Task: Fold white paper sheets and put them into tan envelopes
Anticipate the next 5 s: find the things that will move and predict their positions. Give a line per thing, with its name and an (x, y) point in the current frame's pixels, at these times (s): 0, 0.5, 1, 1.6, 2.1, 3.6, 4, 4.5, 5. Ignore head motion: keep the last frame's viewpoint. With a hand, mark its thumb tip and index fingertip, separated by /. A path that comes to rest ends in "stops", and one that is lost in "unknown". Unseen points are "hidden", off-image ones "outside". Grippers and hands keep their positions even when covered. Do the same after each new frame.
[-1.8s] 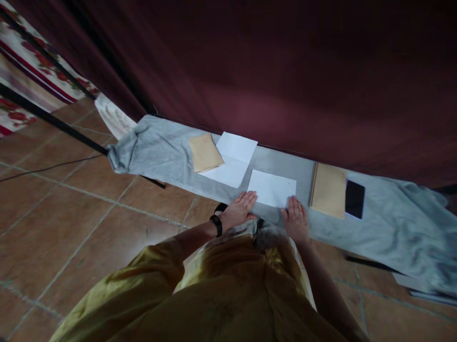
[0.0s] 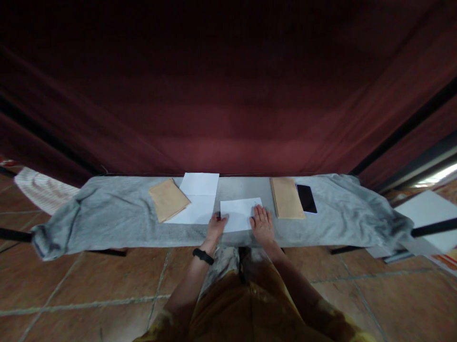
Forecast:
folded white paper sheet: (241, 215) (241, 202) (247, 211) stops
left hand: (228, 215)/(224, 213) (229, 203)/(229, 200) (230, 218)/(227, 202) (242, 223)/(244, 210) (238, 215)/(232, 204) (235, 211)/(231, 200) (241, 225)/(238, 213) (245, 231)/(246, 219) (245, 232)/(247, 220)
right hand: (252, 219)/(254, 208) (252, 209)/(248, 200) (263, 220)/(264, 218) (242, 220)/(242, 210) (255, 221)/(259, 209) (254, 212)/(260, 202) (260, 216)/(264, 206) (265, 215)/(267, 213) (240, 212)/(240, 204)

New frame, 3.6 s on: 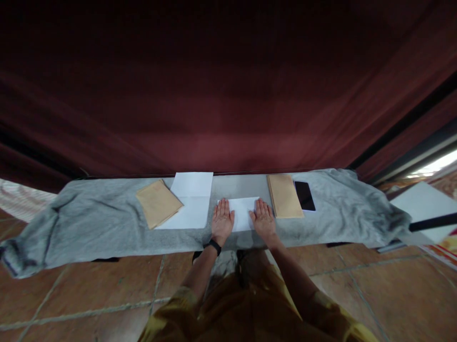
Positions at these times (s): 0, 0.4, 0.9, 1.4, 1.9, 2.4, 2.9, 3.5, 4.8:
folded white paper sheet: (241, 213) (240, 213) (241, 214) (241, 214) (240, 214) (240, 214) (241, 214) (248, 190) (240, 213)
left hand: (232, 213)/(227, 201) (237, 228)/(235, 214) (242, 234)/(243, 221) (242, 235)/(244, 222) (243, 216)/(241, 205) (233, 216)/(226, 205) (231, 224)/(222, 212) (222, 225)/(218, 212) (226, 224)/(225, 215)
right hand: (252, 213)/(257, 201) (258, 217)/(262, 206) (263, 215)/(265, 212) (237, 213)/(236, 205) (245, 212)/(243, 201) (247, 212)/(252, 201) (262, 218)/(265, 212) (269, 202)/(265, 199) (256, 218)/(256, 217)

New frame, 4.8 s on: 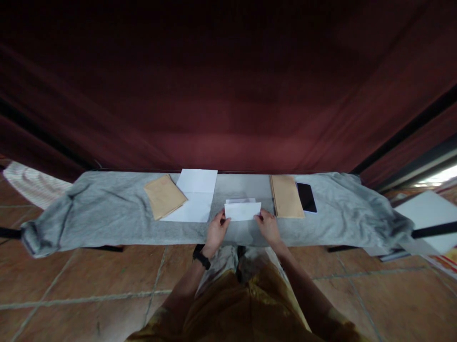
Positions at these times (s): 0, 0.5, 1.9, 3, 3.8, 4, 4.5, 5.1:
left hand: (228, 219)/(227, 211) (227, 217)/(225, 204) (253, 211)/(250, 201) (233, 215)/(228, 203) (231, 212)/(228, 206) (230, 213)/(226, 204) (231, 214)/(231, 214) (228, 217)/(227, 210)
right hand: (257, 216)/(257, 215) (256, 214)/(258, 205) (253, 223)/(253, 211) (253, 214)/(254, 203) (247, 223)/(246, 212) (252, 219)/(247, 212) (252, 204)/(246, 199) (241, 220)/(241, 209)

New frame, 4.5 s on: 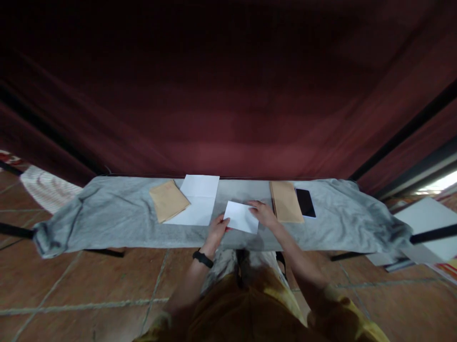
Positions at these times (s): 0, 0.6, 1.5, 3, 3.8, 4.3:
left hand: (232, 217)/(231, 218) (229, 220)/(228, 214) (239, 219)/(233, 208) (257, 221)/(258, 212) (234, 222)/(231, 210) (239, 243)/(240, 228)
right hand: (252, 208)/(246, 204) (242, 224)/(242, 213) (250, 220)/(253, 209) (252, 235)/(250, 225) (251, 233)/(253, 219) (251, 234)/(253, 220)

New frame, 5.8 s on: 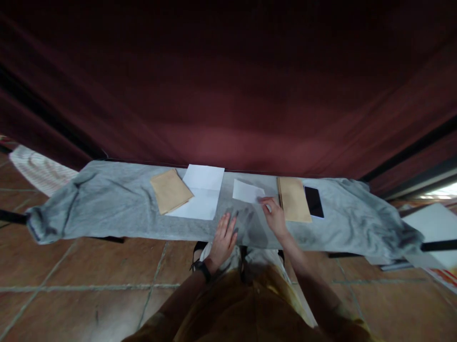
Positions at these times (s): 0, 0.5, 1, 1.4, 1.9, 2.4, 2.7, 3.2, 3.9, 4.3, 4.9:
folded white paper sheet: (248, 193) (249, 215) (248, 216) (251, 217) (252, 217) (249, 215) (250, 215) (250, 215) (250, 214) (251, 221) (250, 217)
left hand: (236, 235)/(237, 220) (258, 227)/(259, 215) (250, 221)/(249, 207) (244, 223)/(239, 208) (249, 223)/(246, 209) (268, 219)/(268, 208) (266, 226)/(269, 215) (253, 241)/(256, 227) (240, 228)/(246, 223) (241, 210)/(241, 210) (236, 219)/(241, 208)
right hand: (264, 207)/(259, 206) (265, 226)/(258, 221) (257, 220)/(256, 208) (262, 222)/(263, 210) (266, 239)/(263, 226) (265, 239)/(262, 228) (265, 239)/(262, 229) (262, 234)/(258, 223) (260, 231)/(256, 221) (269, 214)/(266, 218) (265, 210)/(264, 206)

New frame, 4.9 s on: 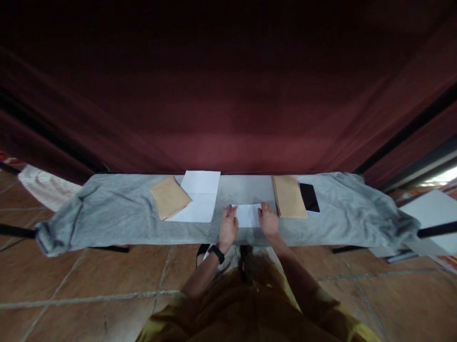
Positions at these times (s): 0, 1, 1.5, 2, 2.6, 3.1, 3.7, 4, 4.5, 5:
left hand: (233, 219)/(237, 208) (256, 235)/(253, 218) (252, 231)/(253, 219) (254, 217)/(249, 206) (239, 219)/(238, 207) (240, 219)/(237, 207) (261, 221)/(259, 210) (261, 220)/(256, 209) (244, 218)/(238, 206) (243, 218)/(237, 207)
right hand: (261, 208)/(260, 205) (254, 223)/(253, 212) (254, 225)/(252, 212) (255, 223)/(256, 209) (243, 216)/(245, 207) (252, 219)/(257, 208) (260, 224)/(258, 211) (261, 224)/(258, 212) (257, 221)/(259, 209) (250, 227)/(253, 214)

